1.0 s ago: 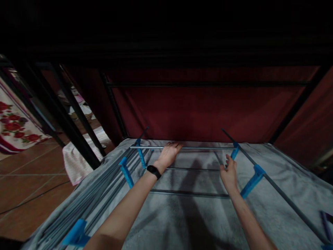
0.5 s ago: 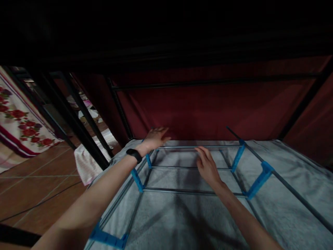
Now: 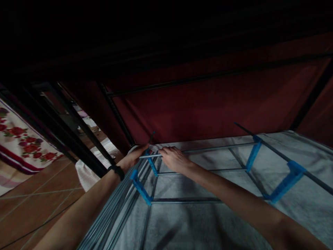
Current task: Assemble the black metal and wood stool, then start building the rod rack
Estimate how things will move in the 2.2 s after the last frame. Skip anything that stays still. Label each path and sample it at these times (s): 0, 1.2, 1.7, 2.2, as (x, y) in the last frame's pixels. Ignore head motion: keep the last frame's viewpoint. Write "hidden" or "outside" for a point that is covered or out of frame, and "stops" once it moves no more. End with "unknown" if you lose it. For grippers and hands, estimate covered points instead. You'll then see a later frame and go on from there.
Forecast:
thin gray metal rod: (196, 151) (200, 148) stops

